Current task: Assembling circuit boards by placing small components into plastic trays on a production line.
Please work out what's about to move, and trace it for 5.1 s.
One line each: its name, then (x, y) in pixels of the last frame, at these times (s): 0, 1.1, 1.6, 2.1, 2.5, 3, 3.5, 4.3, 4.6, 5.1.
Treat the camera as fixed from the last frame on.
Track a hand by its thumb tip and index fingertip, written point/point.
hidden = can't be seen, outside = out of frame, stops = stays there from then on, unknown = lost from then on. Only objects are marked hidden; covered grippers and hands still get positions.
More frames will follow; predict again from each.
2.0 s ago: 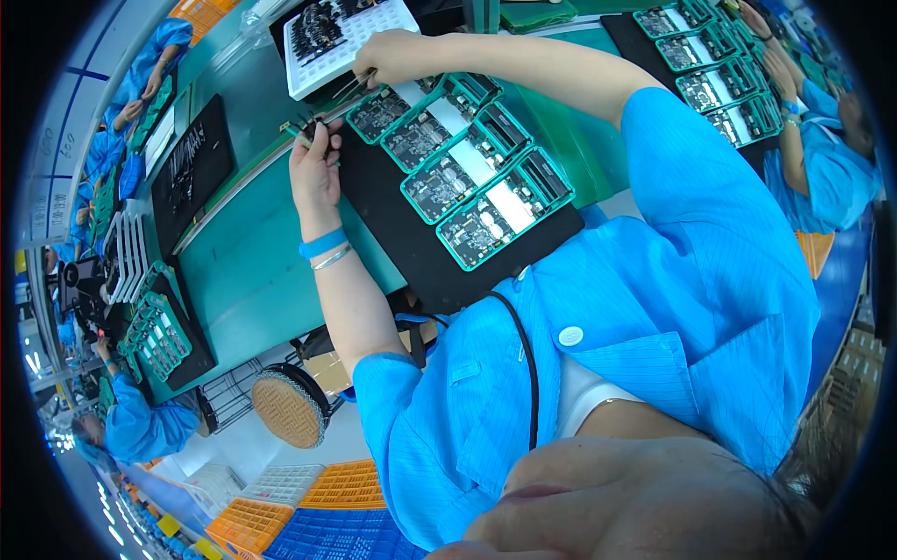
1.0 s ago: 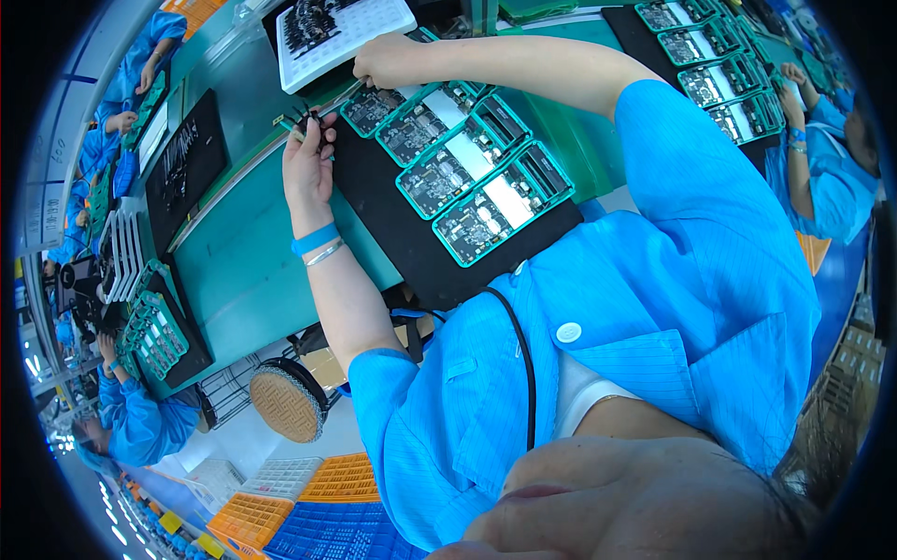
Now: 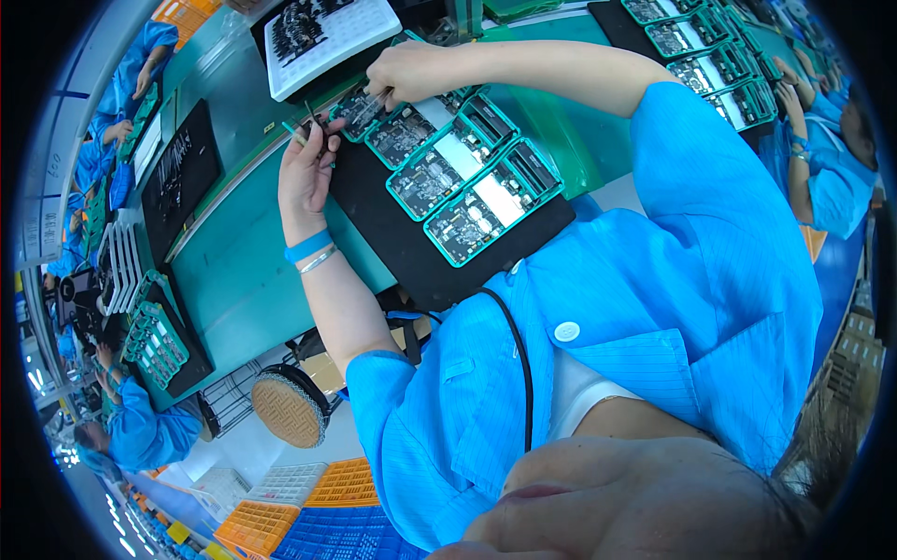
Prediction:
metal tweezers: (376, 106) (352, 149) (405, 145) (400, 162) (406, 115) (449, 99) (459, 101) hidden hidden (438, 206)
small green stick tool: (292, 132) (324, 126) (307, 129) (297, 152) (408, 210) (446, 204) (449, 206) (406, 213) hidden hidden
bunch of small black cables: (310, 120) (337, 130) (322, 124) (312, 142) hidden hidden hidden hidden hidden hidden
left hand: (315, 125)/(326, 115) (353, 136)/(360, 124) (337, 127)/(351, 118) (323, 146)/(327, 138) (411, 210)/(410, 199) (445, 205)/(446, 193) (446, 204)/(448, 195) (399, 225)/(398, 192) (417, 226)/(417, 213) (420, 234)/(425, 219)
right hand: (390, 105)/(392, 99) (366, 130)/(361, 125) (424, 145)/(421, 135) (421, 150)/(413, 143) (416, 138)/(416, 116) (450, 119)/(459, 103) (459, 119)/(469, 105) (466, 170)/(470, 151) (464, 188)/(464, 174) (470, 191)/(469, 181)

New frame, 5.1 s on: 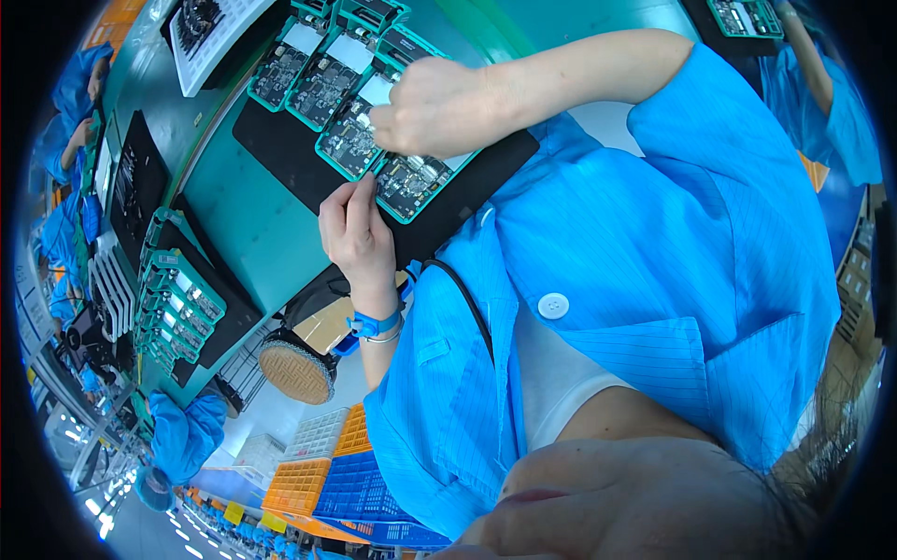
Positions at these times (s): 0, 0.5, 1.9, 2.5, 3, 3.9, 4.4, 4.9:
metal tweezers: (377, 160) (380, 156) (380, 156) (335, 120) (333, 122) (334, 119) (316, 97) (301, 79)
left hand: (366, 192)/(367, 177) (368, 199)/(372, 177) (366, 199)/(378, 178) (321, 148)/(322, 140) (324, 155)/(327, 142) (321, 156)/(327, 138) (302, 134)/(304, 127) (290, 102)/(290, 95)
right hand: (412, 134)/(408, 124) (406, 136)/(401, 119) (411, 133)/(402, 121) (347, 97)/(345, 79) (354, 102)/(351, 82) (354, 103)/(352, 84) (338, 77)/(333, 60) (312, 58)/(307, 45)

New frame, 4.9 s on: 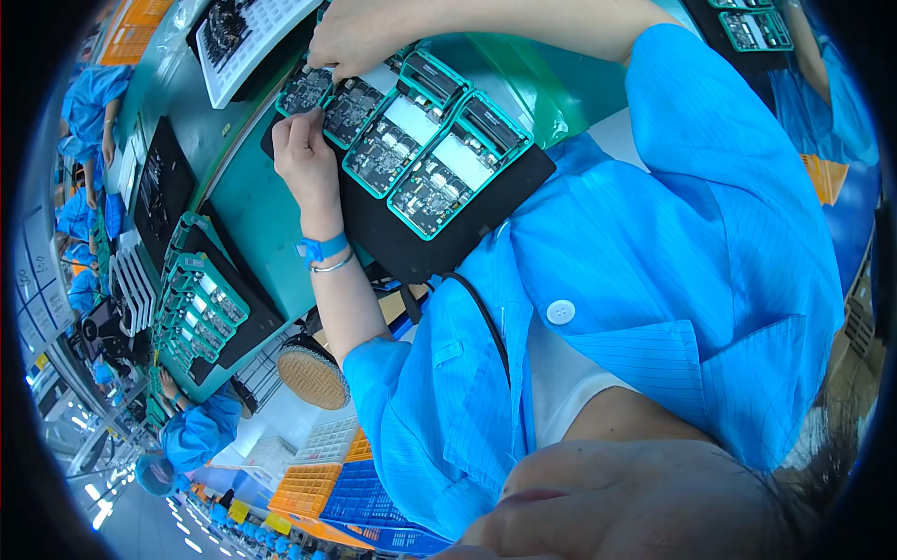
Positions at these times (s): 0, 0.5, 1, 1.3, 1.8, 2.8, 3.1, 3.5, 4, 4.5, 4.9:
metal tweezers: (327, 94) (329, 94) (329, 96) (330, 95) (331, 94) (289, 79) stops
right hand: (337, 74)/(332, 61) (343, 75)/(342, 61) (344, 76)/(338, 64) (345, 77)/(337, 65) (346, 75)/(341, 65) (307, 60)/(303, 54) stops

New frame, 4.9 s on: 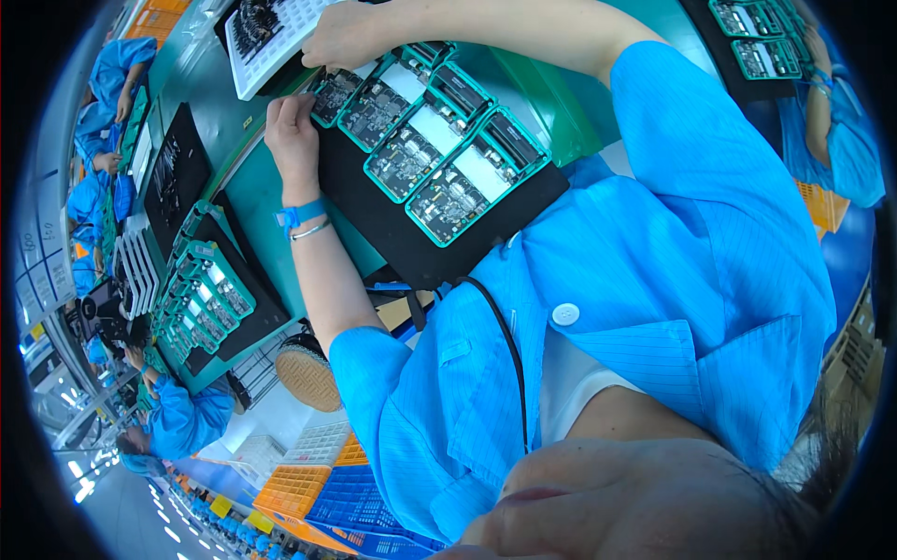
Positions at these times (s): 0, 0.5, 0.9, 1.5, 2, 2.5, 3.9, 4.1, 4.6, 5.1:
metal tweezers: (317, 78) (283, 108) (258, 133) (226, 172) (200, 215) (310, 274) hidden hidden hidden hidden
small green stick tool: hidden hidden hidden hidden hidden (283, 387) (320, 232) (317, 225) (319, 230) (275, 237)
black tray of four green circuit board housings: (220, 291) (220, 291) (220, 291) (220, 291) (222, 305) (272, 326) (392, 174) stops
left hand: (307, 102)/(307, 98) (315, 77)/(309, 71) (314, 76)/(312, 74) (249, 329)/(244, 331) (253, 333)/(259, 333) (281, 360)/(273, 356) (337, 222)/(313, 219) (329, 216)/(311, 212) (327, 221)/(316, 216) (284, 219)/(280, 212)
right hand: (331, 65)/(329, 57) (380, 25)/(399, 10) (414, 25)/(431, 13) (242, 192)/(250, 185) (220, 238)/(229, 233) (338, 280)/(324, 263) (278, 34)/(279, 17) (277, 28)/(275, 16) (268, 25)/(256, 25) (263, 30)/(256, 31)

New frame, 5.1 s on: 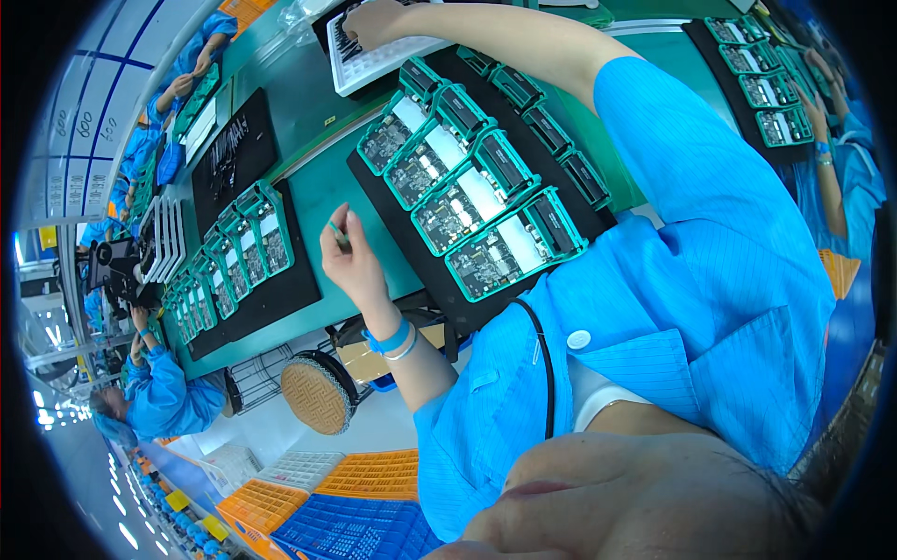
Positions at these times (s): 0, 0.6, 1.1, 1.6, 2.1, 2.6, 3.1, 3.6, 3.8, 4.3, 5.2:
metal tweezers: hidden (327, 144) (360, 184) (346, 125) (354, 136) (365, 198) (375, 155) (379, 153) (374, 155) (389, 214) (408, 199)
small green stick tool: (338, 232) (328, 187) (331, 183) (328, 208) (339, 207) (339, 201) (341, 217) (353, 214) (357, 212) (365, 207) (390, 252)
bunch of small black cables: (346, 38) (333, 168) (339, 171) (338, 190) (349, 187) (349, 189) (349, 198) (362, 197) (370, 194) (381, 203) (396, 244)
left hand: (352, 216)/(347, 210) (342, 183)/(351, 170) (344, 179)/(355, 169) (344, 199)/(351, 191) (357, 198)/(363, 192) (358, 197)/(361, 185) (359, 207)/(364, 195) (374, 206)/(378, 199) (377, 204)/(382, 198) (388, 206)/(397, 195) (396, 255)/(389, 250)
right hand: (360, 43)/(352, 43) (357, 171)/(332, 152) (366, 154)/(354, 156) (376, 116)/(370, 109) (374, 118)/(366, 116) (373, 179)/(369, 171) (401, 143)/(397, 137) (402, 136)/(393, 136) (397, 140)/(390, 139) (404, 192)/(394, 187) (433, 175)/(426, 173)

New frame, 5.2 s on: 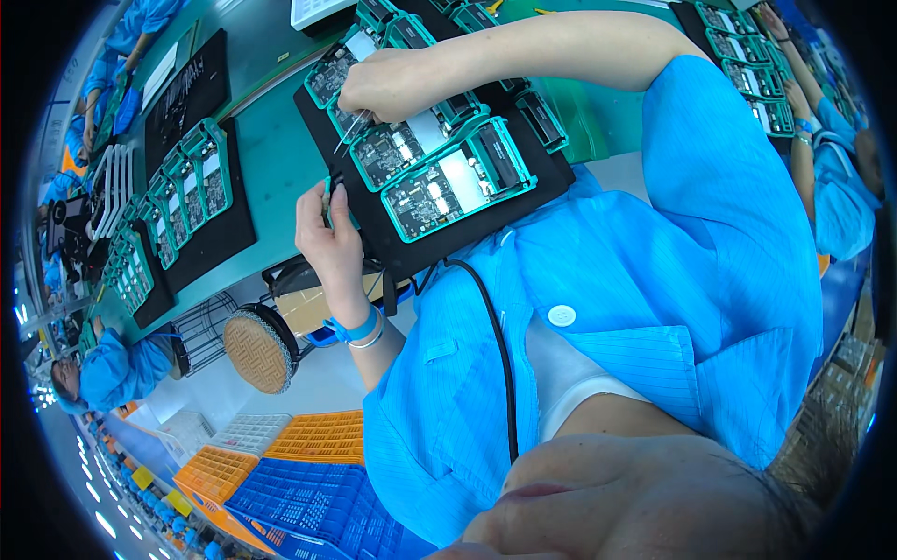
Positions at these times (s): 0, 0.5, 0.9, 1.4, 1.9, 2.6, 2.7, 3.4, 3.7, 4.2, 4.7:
metal tweezers: (352, 132) (353, 136) (357, 137) (352, 101) (363, 126) (401, 178) stops
small green stick tool: (328, 188) (379, 196) (388, 190) (401, 180) (403, 191) hidden hidden hidden hidden hidden hidden
left hand: (333, 191)/(326, 186) (378, 198)/(377, 182) (388, 192)/(390, 179) (407, 177)/(407, 167) (405, 182)/(407, 174) (388, 200)/(387, 189) stops
right hand: (381, 108)/(373, 106) (382, 108)/(371, 110) (377, 115)/(369, 111) (368, 113)/(376, 91) (385, 123)/(405, 104) (450, 145)/(434, 138) (450, 145)/(435, 139) (440, 157)/(433, 145) (433, 159)/(431, 147) stops

